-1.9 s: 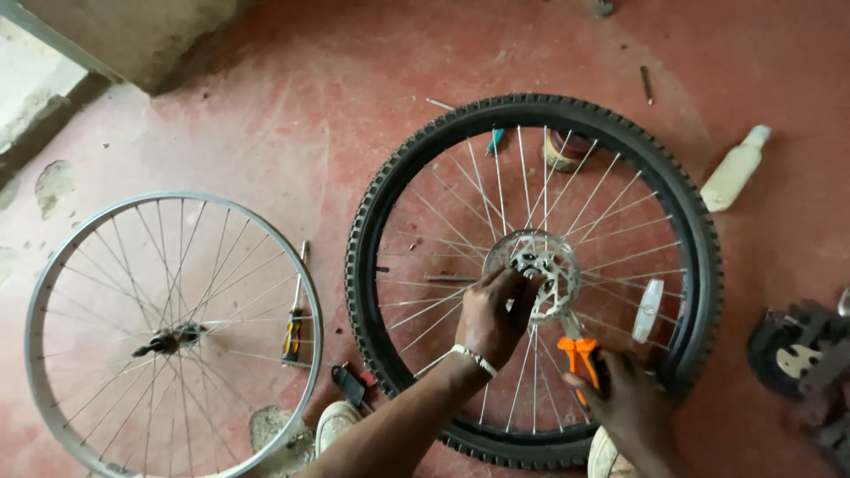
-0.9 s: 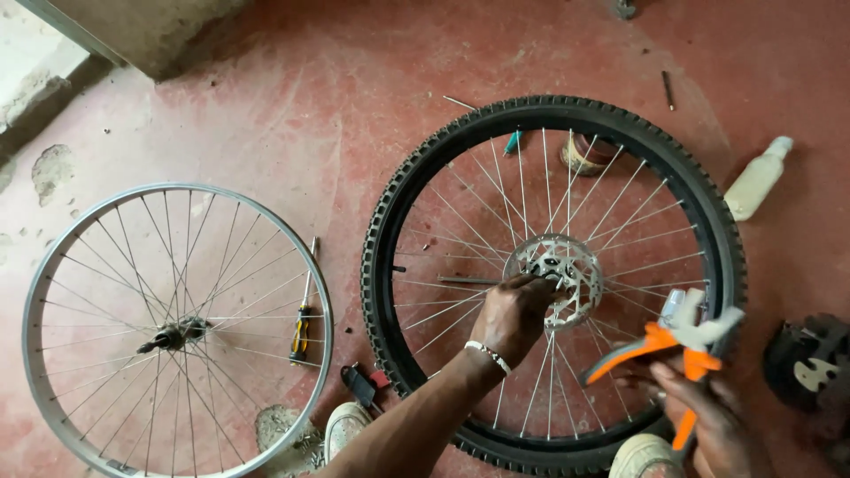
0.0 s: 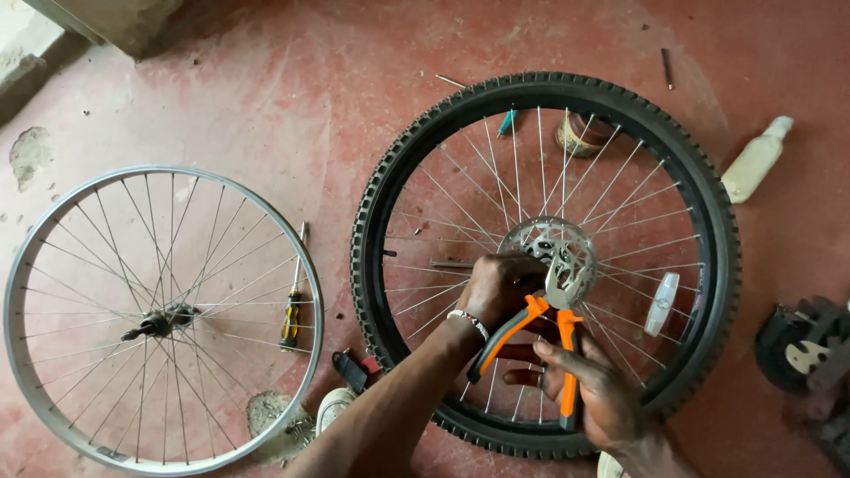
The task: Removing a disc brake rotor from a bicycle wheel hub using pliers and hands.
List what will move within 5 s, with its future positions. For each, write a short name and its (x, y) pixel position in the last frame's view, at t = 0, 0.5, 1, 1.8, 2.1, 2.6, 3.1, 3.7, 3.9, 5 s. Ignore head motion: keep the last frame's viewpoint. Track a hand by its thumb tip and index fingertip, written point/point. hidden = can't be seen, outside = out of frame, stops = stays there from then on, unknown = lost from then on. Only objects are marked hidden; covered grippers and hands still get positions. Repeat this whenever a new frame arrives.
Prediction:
orange-handled pliers: (551, 319) (554, 309) (554, 311) (632, 298) (563, 280) (558, 268) (571, 269) (568, 320) (553, 328) (593, 299)
right hand: (545, 349)/(529, 310) (543, 318)/(528, 294) (550, 319)/(527, 301) (616, 324)/(594, 292) (544, 291)/(555, 261) (548, 273)/(557, 239) (546, 281)/(561, 249) (566, 327)/(541, 313) (551, 336)/(524, 320) (653, 317)/(583, 280)

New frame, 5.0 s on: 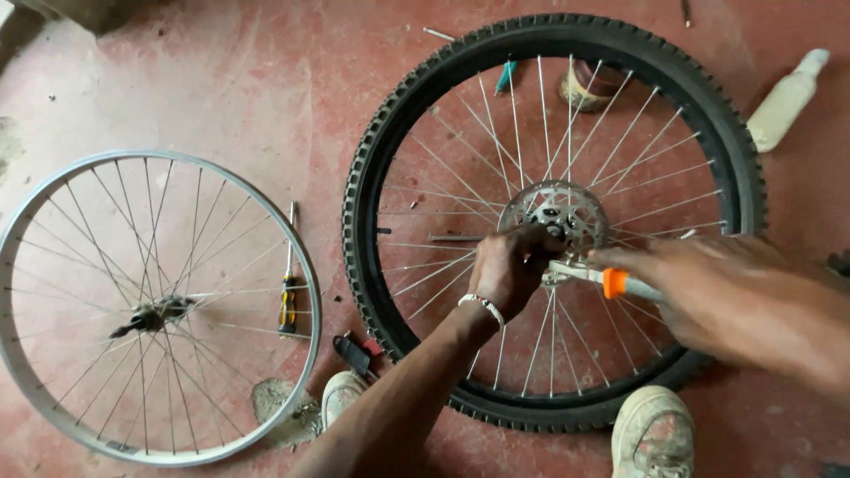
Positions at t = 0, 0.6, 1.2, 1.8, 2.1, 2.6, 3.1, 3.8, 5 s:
orange-handled pliers: (614, 281) (550, 394) stops
left hand: (546, 259)/(559, 246) (551, 263)/(558, 253) (558, 258)/(563, 251) (553, 251)/(553, 250) (550, 250)/(553, 249) (550, 256)/(556, 247) (545, 254)/(554, 243) (548, 254)/(553, 251) (549, 100)/(555, 98)
right hand: (681, 299)/(601, 258) (536, 413)/(546, 361) (565, 273)/(568, 257) (567, 255)/(579, 248) (562, 245)/(573, 252) (573, 270)/(550, 256) (548, 261)/(551, 241) (555, 253)/(551, 244) (563, 82)/(587, 88)

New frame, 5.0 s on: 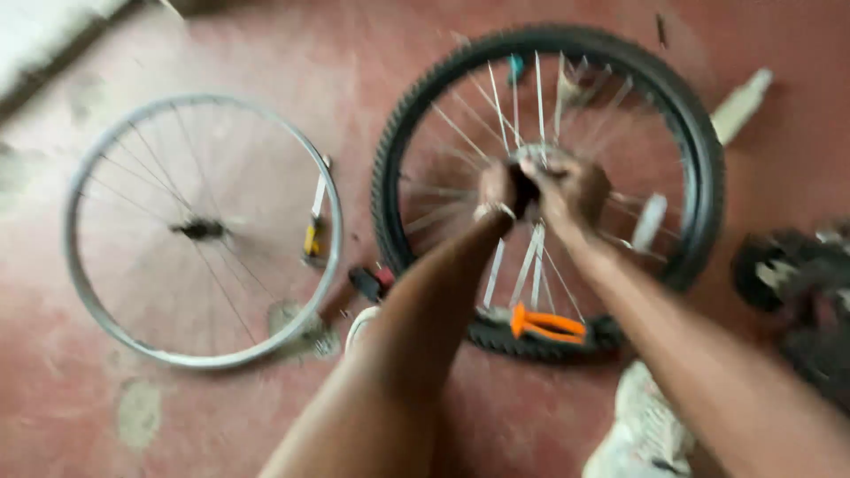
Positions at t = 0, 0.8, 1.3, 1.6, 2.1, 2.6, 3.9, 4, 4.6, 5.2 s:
orange-handled pliers: (534, 323) (534, 323) (534, 323) (534, 323) (534, 323) (534, 323) (534, 323) (534, 323) (524, 424) (534, 299)
left hand: (516, 193)/(520, 192) (509, 293)/(513, 281) (520, 288)/(527, 265) (519, 282)/(523, 280) (519, 287)/(524, 272) (501, 277)/(506, 265) (515, 274)/(522, 268) (512, 269)/(523, 267) (502, 274)/(512, 264) (497, 285)/(501, 281)
right hand: (521, 175)/(537, 182) (511, 295)/(530, 288) (521, 287)/(509, 278) (522, 278)/(530, 267) (527, 283)/(515, 278) (532, 273)/(517, 267) (530, 275)/(515, 270) (526, 275)/(528, 249) (549, 456)/(537, 406) (529, 333)/(543, 317)

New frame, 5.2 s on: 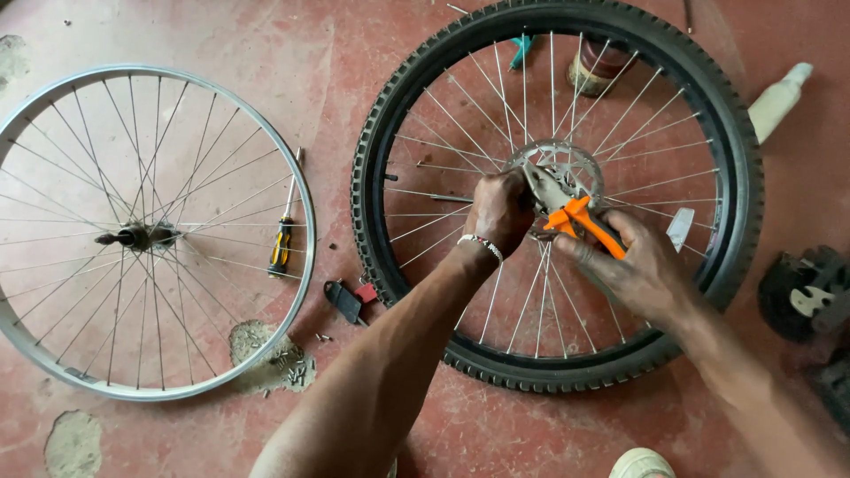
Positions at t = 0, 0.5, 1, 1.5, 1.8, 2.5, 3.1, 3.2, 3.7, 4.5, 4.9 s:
orange-handled pliers: (571, 215) (566, 220) (567, 218) (582, 214) (578, 206) (581, 187) (567, 200) (575, 200) (591, 171) (594, 150) (579, 140)
left hand: (524, 199)/(530, 194) (524, 196)/(534, 181) (522, 196)/(530, 187) (517, 200)/(529, 198) (517, 194)/(527, 180) (526, 189)/(539, 183) (528, 194)/(531, 189) (528, 194)/(532, 187) (527, 195)/(542, 189) (490, 281)/(506, 212) (548, 197)/(541, 178)
right hand: (564, 254)/(578, 238) (580, 252)/(559, 232) (584, 240)/(548, 219) (597, 231)/(561, 221) (603, 221)/(558, 216) (616, 203)/(568, 135) (578, 237)/(587, 160) (590, 241)/(611, 192) (644, 188)/(620, 161) (646, 133)/(609, 127) (632, 115)/(577, 93)

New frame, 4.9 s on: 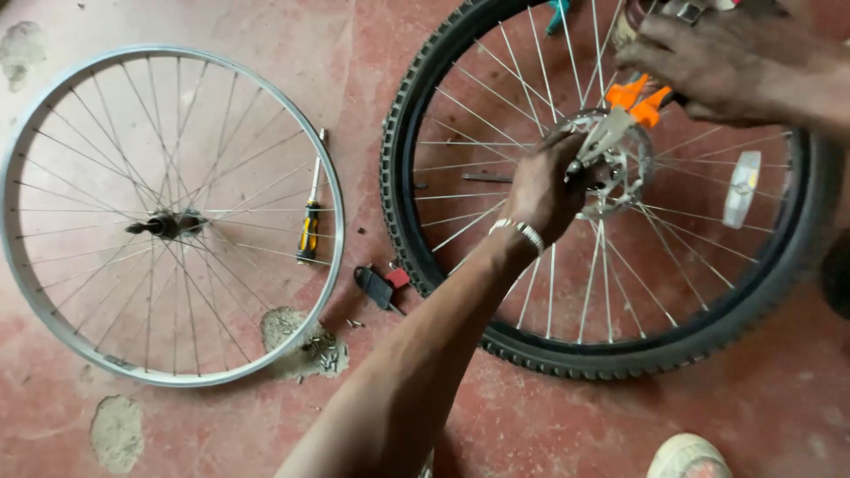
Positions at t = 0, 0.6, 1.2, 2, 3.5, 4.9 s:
orange-handled pliers: (634, 105) (642, 315) (604, 335) stops
left hand: (594, 171)/(586, 150) (593, 152)/(588, 149) (604, 154)/(598, 158) (582, 166)/(593, 156) (569, 166)/(577, 153) (578, 158)/(572, 154)
right hand: (694, 73)/(630, 49) (639, 345)/(658, 312) (598, 366)/(620, 330) (603, 144)/(583, 127) (570, 150)/(592, 146) (590, 144)/(585, 143)

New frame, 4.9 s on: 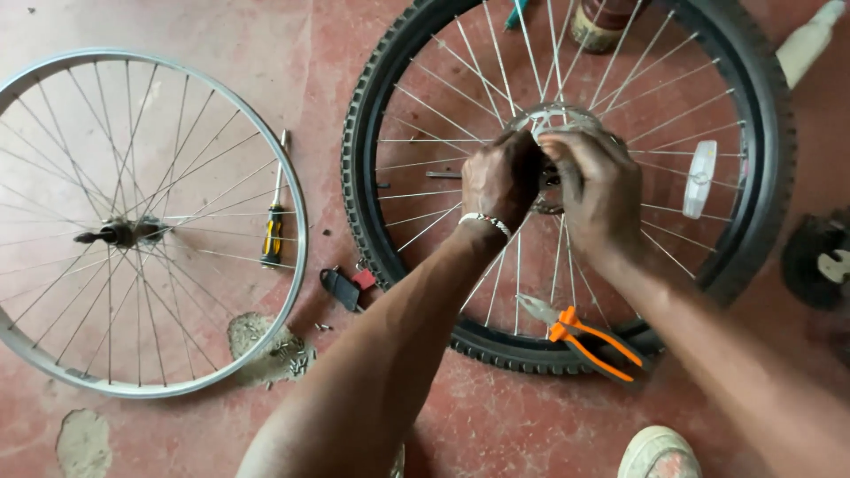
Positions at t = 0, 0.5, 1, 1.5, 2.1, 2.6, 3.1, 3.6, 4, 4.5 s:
small metal hex key: hidden (556, 140) (550, 140) (545, 140) (547, 143) (541, 138) (535, 133) (548, 143) hidden hidden
right hand: (546, 143)/(542, 142) (570, 129)/(546, 140) (526, 130)/(535, 133) (541, 152)/(547, 123) (561, 121)/(543, 138) (539, 140)/(525, 138) (532, 137)/(545, 131) (532, 144)/(541, 131) (566, 150)/(535, 155) (556, 136)/(572, 125)

